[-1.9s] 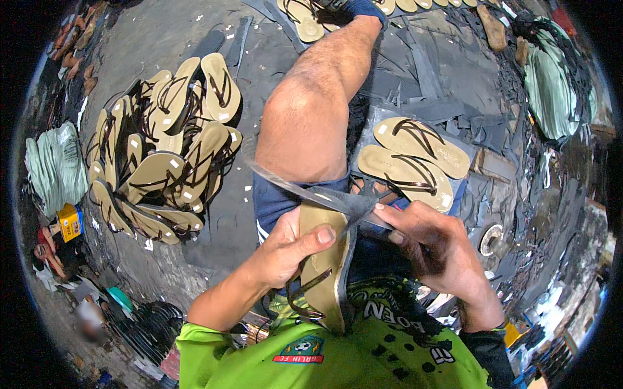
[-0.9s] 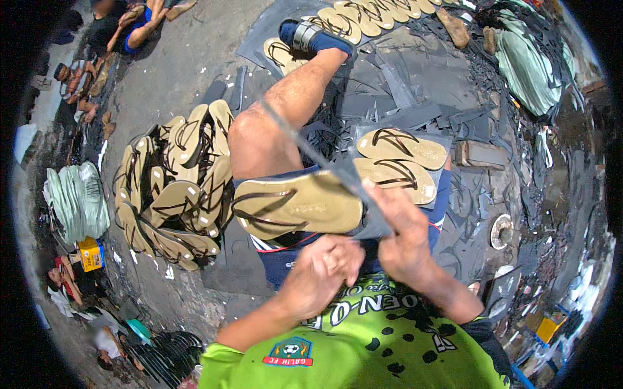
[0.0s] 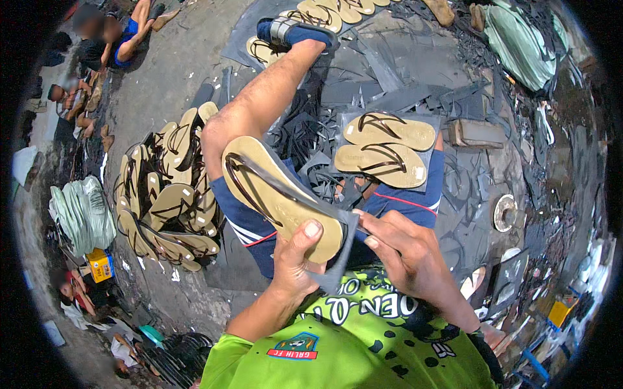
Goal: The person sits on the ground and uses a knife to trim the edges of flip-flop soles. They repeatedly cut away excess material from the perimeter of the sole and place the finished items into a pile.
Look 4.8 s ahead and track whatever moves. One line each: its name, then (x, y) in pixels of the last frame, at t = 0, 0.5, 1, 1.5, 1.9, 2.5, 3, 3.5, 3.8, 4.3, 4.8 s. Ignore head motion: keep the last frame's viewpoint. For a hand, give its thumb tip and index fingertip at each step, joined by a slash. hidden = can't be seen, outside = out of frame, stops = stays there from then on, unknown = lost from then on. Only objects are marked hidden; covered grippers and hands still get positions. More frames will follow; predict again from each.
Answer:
long curved knife: (316, 207) (309, 246) (333, 161) (431, 140) (438, 133) (356, 243) (309, 215) (268, 190) (251, 175) (238, 161) (278, 159)
tan flip-flop with brown straps: (282, 199) (273, 208) (279, 210) (145, 213) stops
tan flip-flop with brown straps: (381, 164) (381, 164) (381, 164) (381, 164) (338, 163) (275, 228) (289, 230) (302, 240) (311, 242) (316, 261) (301, 236)
tan flip-flop with brown straps: (389, 130) (389, 130) (389, 130) (389, 130) (360, 119) (301, 169) (317, 173) (341, 190) (351, 189) (346, 169) (357, 125)
left hand: (310, 228)/(315, 202) (296, 254)/(304, 229) (285, 251)/(305, 228) (183, 223)/(196, 213) (313, 192)/(331, 176) (252, 222)/(271, 207) (279, 225)/(291, 207) (300, 248)/(301, 223) (308, 255)/(309, 230) (313, 286)/(315, 260) (240, 226)/(275, 208)
right hand: (371, 245)/(360, 214) (358, 270)/(344, 241) (360, 198)/(350, 172) (421, 168)/(426, 169) (396, 179)/(406, 164) (379, 277)/(370, 251) (360, 246)/(358, 231) (339, 247)/(330, 225) (305, 228)/(304, 211) (260, 184)/(269, 184) (297, 218)/(313, 219)

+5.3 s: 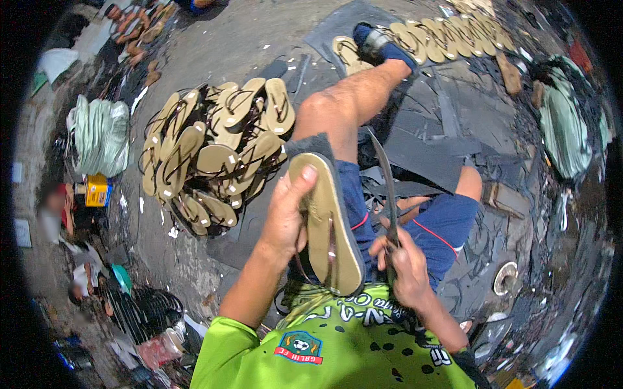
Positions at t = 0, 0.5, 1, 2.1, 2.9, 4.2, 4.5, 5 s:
long curved knife: (390, 194) (368, 252) (360, 199) (389, 108) (413, 219) (360, 231) (353, 221) (411, 111)
tan flip-flop with brown straps: (326, 224) (332, 249) (342, 251) (354, 169) (356, 179) (333, 198) (331, 202) (350, 219)
left hand: (308, 168)/(326, 173) (316, 184)/(336, 194) (335, 188)/(350, 190) (319, 154)/(322, 139) (394, 195)/(403, 181) (346, 247)/(361, 233) (341, 246)/(359, 240) (368, 273)/(364, 244)
right hand: (388, 252)/(381, 227) (398, 277)/(397, 254) (398, 230)/(396, 197) (435, 197)/(428, 153) (426, 258)/(440, 233) (397, 263)/(394, 233) (392, 252)/(388, 222) (413, 141)/(413, 125)

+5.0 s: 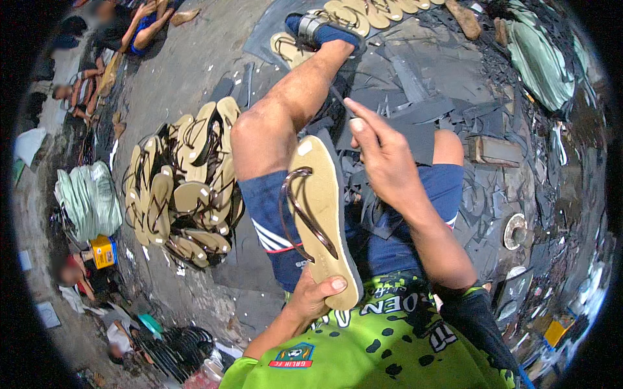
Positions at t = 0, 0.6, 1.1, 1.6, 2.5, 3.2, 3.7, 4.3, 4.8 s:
long curved knife: (341, 100) (322, 219) (330, 204) (299, 193) (380, 118) (367, 216) (352, 196) (344, 204) (329, 188)
tan flip-flop with brown straps: (324, 222) (298, 258) (308, 246) (305, 241) (294, 198) (317, 180) (318, 207) (314, 206) (314, 214)
left hand: (343, 281)/(339, 247) (278, 211)/(296, 201) (293, 209)/(313, 196) (302, 216)/(319, 206) (328, 253)/(348, 232) (314, 190)/(331, 180) (335, 234)/(345, 208) (332, 246)/(334, 209) (338, 265)/(339, 232)
right hand: (350, 133)/(350, 113) (355, 251)/(352, 224) (372, 235)/(364, 208) (372, 218)/(351, 192) (358, 210)/(364, 197) (399, 249)/(407, 224) (393, 240)/(386, 207) (385, 245)/(379, 213) (370, 226)/(357, 198)

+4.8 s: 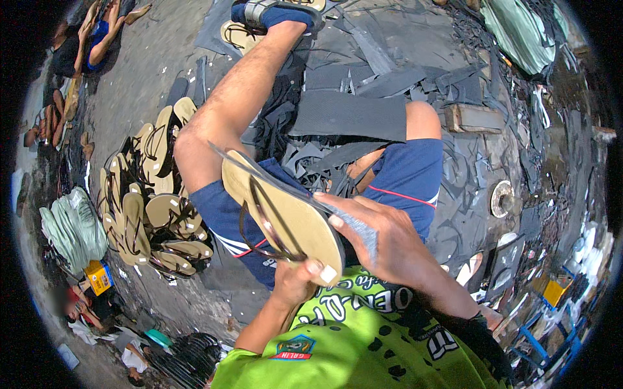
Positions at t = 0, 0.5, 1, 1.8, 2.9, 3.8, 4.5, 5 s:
long curved knife: (292, 190) (401, 69) (297, 266) (307, 243) (350, 233) (255, 168) (343, 109) (289, 152)
tan flip-flop with brown straps: (282, 216) (159, 218) stops
tan flip-flop with brown straps: (349, 117) (349, 117) (338, 166) (263, 204) (252, 186) (270, 209) (291, 219) (281, 243)
left hand: (316, 267)/(314, 228) (175, 243)/(194, 225) (339, 163)/(352, 157) (311, 240)/(308, 218) (240, 211)/(264, 184) (279, 245)/(299, 229) (333, 283)/(330, 265) (220, 207)/(238, 193)
right hand: (342, 226)/(325, 196) (404, 99)/(416, 100) (359, 246)/(347, 233) (343, 252)/(344, 236) (387, 257)/(389, 243) (309, 198)/(288, 163) (339, 156)/(332, 153) (299, 249)/(304, 224)

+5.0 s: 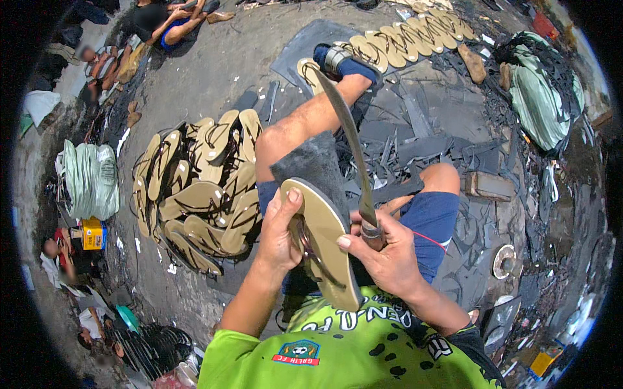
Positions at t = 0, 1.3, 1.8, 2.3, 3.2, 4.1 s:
long curved knife: (359, 165) (318, 193) (314, 197) (338, 132) hidden (384, 215)
tan flip-flop with brown straps: (321, 243) (332, 240) (337, 246) (324, 184) (346, 178) (323, 179)
left hand: (292, 192)/(305, 189) (332, 207)/(344, 204) (339, 218)/(345, 213) (294, 165)/(298, 146) (384, 201)/(390, 188) (323, 192)/(336, 182)
right hand: (347, 238)/(354, 222) (371, 217)/(372, 211) (368, 201)/(380, 205) (387, 191)/(386, 174) (418, 213)/(425, 198) (406, 258)/(413, 233)

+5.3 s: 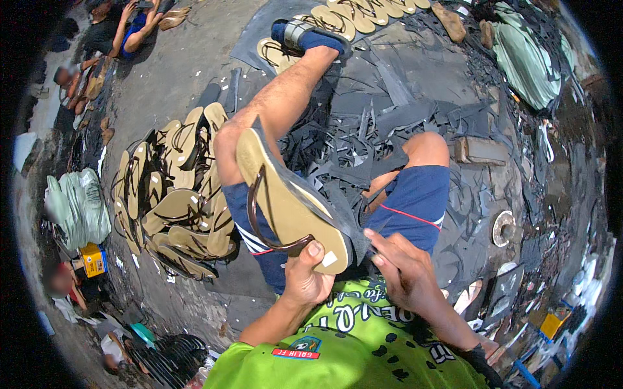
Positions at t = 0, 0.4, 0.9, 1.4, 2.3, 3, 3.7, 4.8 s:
long curved knife: (326, 216) (351, 169) (356, 302) (316, 262) (275, 191) (321, 228) (318, 210) (342, 181)
tan flip-flop with brown straps: (290, 202) (302, 217) (298, 272) (305, 264) (296, 268) (296, 256) (293, 248) (275, 187)
left hand: (312, 248)/(319, 222) (318, 279)/(327, 237) (282, 262)/(289, 243) (289, 256)/(298, 245) (290, 260)/(292, 241) (264, 200)/(293, 197) (289, 209)/(307, 205) (307, 250)/(322, 240)
right hand: (377, 261)/(368, 231) (339, 247)/(336, 234) (389, 313)/(378, 298) (355, 280)/(345, 255) (321, 209)/(313, 180) (351, 288)/(344, 254) (377, 235)/(352, 202) (375, 215)/(358, 177)

